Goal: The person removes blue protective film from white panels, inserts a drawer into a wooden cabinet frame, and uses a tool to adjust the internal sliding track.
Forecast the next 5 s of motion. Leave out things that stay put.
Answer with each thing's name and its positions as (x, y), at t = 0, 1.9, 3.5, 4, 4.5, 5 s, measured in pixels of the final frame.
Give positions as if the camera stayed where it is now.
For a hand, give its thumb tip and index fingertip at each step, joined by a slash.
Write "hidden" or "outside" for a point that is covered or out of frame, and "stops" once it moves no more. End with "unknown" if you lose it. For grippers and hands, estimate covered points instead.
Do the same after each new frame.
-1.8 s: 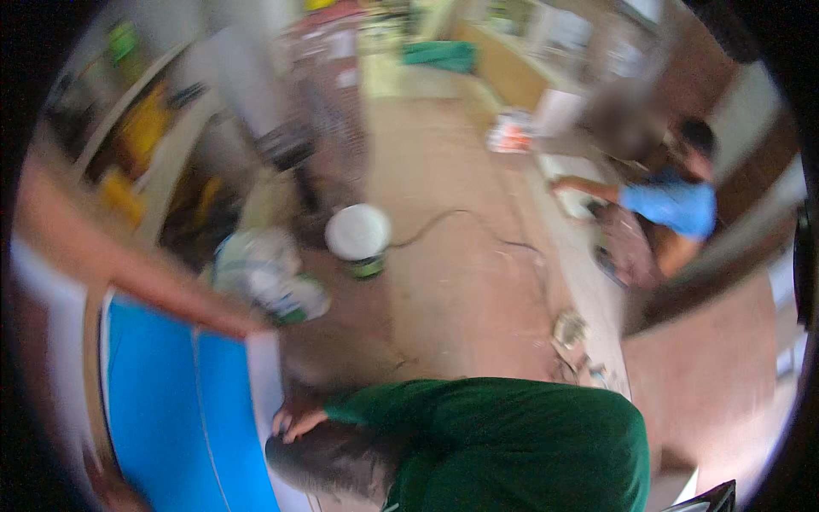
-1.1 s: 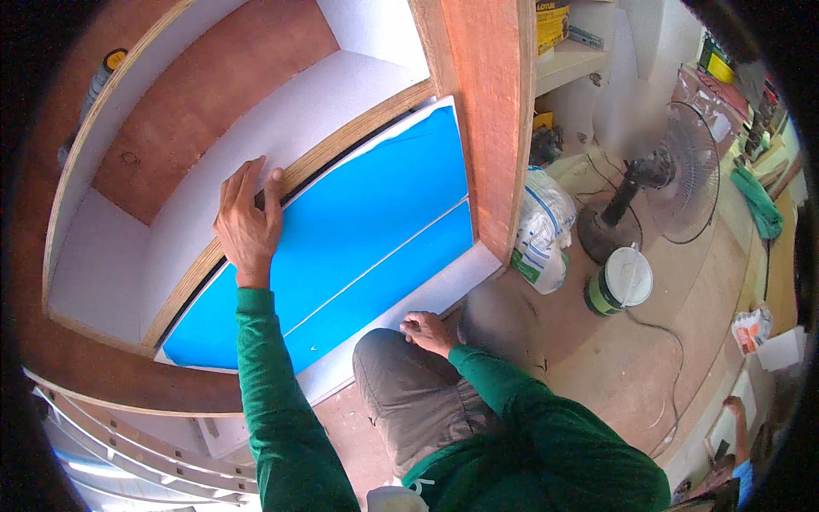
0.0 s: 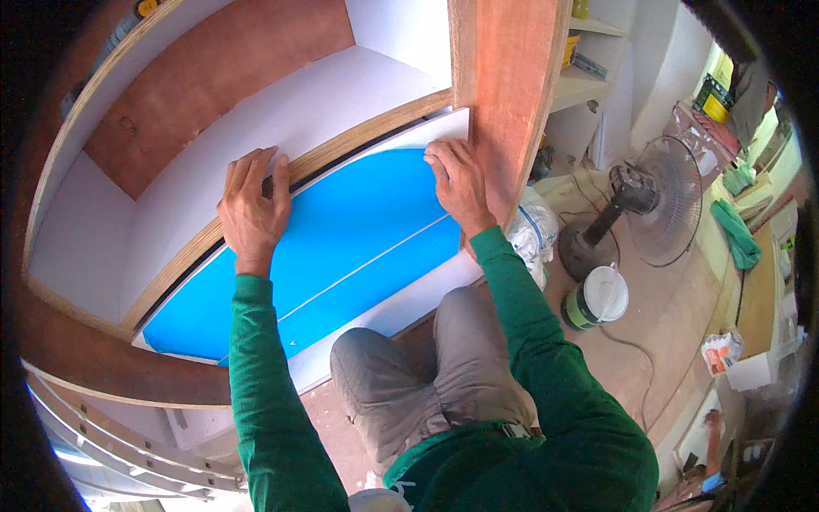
blue protective film sheet: (335, 237) (262, 291) (201, 469) outside (352, 392) (449, 311)
left hand: (285, 159)/(277, 151) (351, 284)/(361, 278) outside outside (228, 383)/(227, 379) (223, 367)/(224, 366)
right hand: (432, 158)/(431, 154) (335, 285)/(339, 273) (316, 178)/(307, 143) (293, 386)/(251, 331) (414, 282)/(402, 254) (536, 200)/(536, 173)

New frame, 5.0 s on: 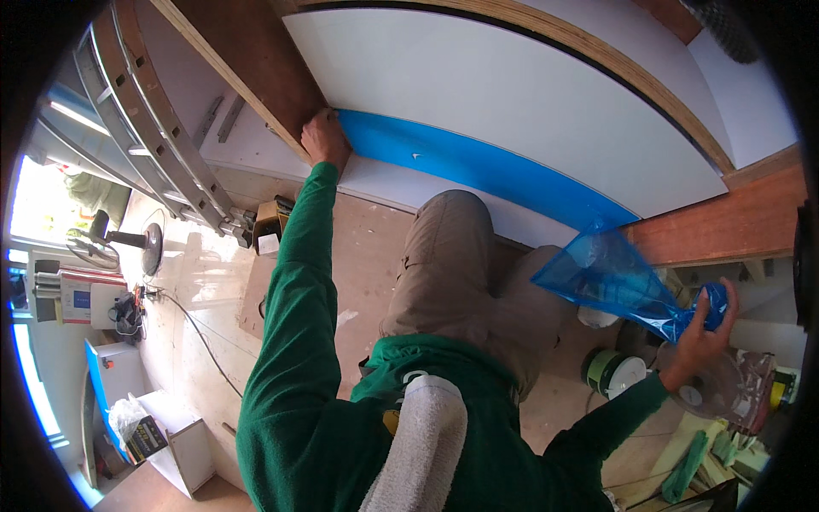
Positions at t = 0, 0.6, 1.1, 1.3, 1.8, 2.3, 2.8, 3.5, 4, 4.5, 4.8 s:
blue protective film sheet: (621, 284) (605, 288) (556, 264) (530, 230) (515, 224) (503, 215) (513, 205) (517, 207) stops
left hand: (334, 115)/(334, 116) (350, 124)/(346, 122) (364, 137)/(361, 130) (379, 154)/(380, 150) (392, 173)/(394, 170) (358, 149)/(361, 154) (382, 172)/(376, 166) (378, 131)/(374, 127) (374, 123)/(375, 118) (360, 146)/(365, 153) (356, 143)/(356, 144)
right hand: (711, 291)/(725, 279) (669, 288)/(683, 275) (552, 192)/(562, 170) (500, 199)/(511, 183) (394, 163)/(409, 158) (383, 167)/(390, 158) (389, 165)/(393, 155) (397, 164)/(402, 157) stops

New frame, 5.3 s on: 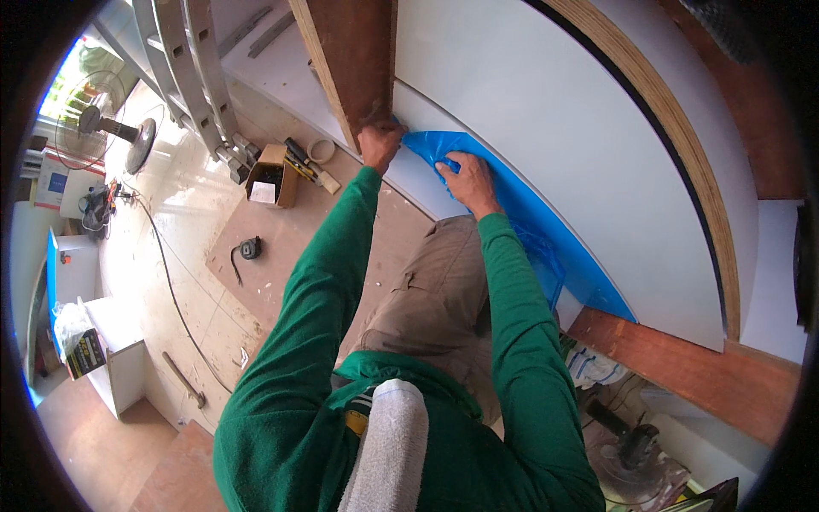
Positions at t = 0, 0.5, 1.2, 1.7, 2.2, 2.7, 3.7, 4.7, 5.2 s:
blue protective film sheet: (541, 260) (541, 261) (545, 261) (543, 261) (549, 266) (546, 261) (491, 216) (549, 288) (570, 326)
blue protective film sheet: (531, 211) (529, 210) (532, 210) (530, 211) (537, 216) (531, 211) (549, 227) (551, 241) (578, 268)
left hand: (399, 129)/(395, 127) (402, 129)/(399, 130) (398, 126)/(390, 124) (395, 123)/(392, 122) (403, 135)/(399, 132) (405, 182)/(411, 181) (427, 181)/(431, 176) (457, 136)/(450, 138) (458, 144)/(447, 138)
right hand: (437, 166)/(446, 157) (436, 167)/(445, 159) (440, 171)/(448, 163) (436, 170)/(446, 162) (448, 173)/(458, 167) (439, 174)/(448, 166) (446, 188)/(455, 175) (474, 193)/(479, 185) (531, 257)/(535, 254)

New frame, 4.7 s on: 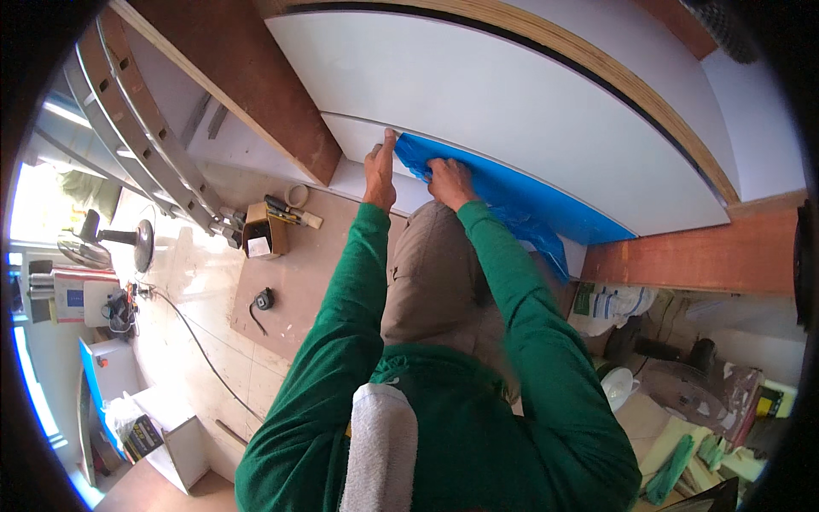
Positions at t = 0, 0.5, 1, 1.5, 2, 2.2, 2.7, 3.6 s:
blue protective film sheet: (535, 237) (567, 263) (559, 255) (534, 245) stops
blue protective film sheet: (518, 192) (549, 205) (535, 197) (528, 195) (532, 195) (529, 195) (531, 195) (539, 200)
left hand: (388, 136)/(389, 141) (398, 143)/(391, 143) (415, 166)/(418, 171) (436, 185)/(437, 187) (411, 131)/(416, 139) (405, 133)/(409, 136) (393, 189)/(388, 191) (436, 177)/(438, 173)
right hand: (430, 179)/(432, 170) (499, 213)/(503, 209) (486, 210)/(496, 194) (438, 172)/(462, 181) (455, 179)/(468, 184) (455, 180)/(469, 184) (459, 181)/(475, 188) (464, 189)/(475, 183)

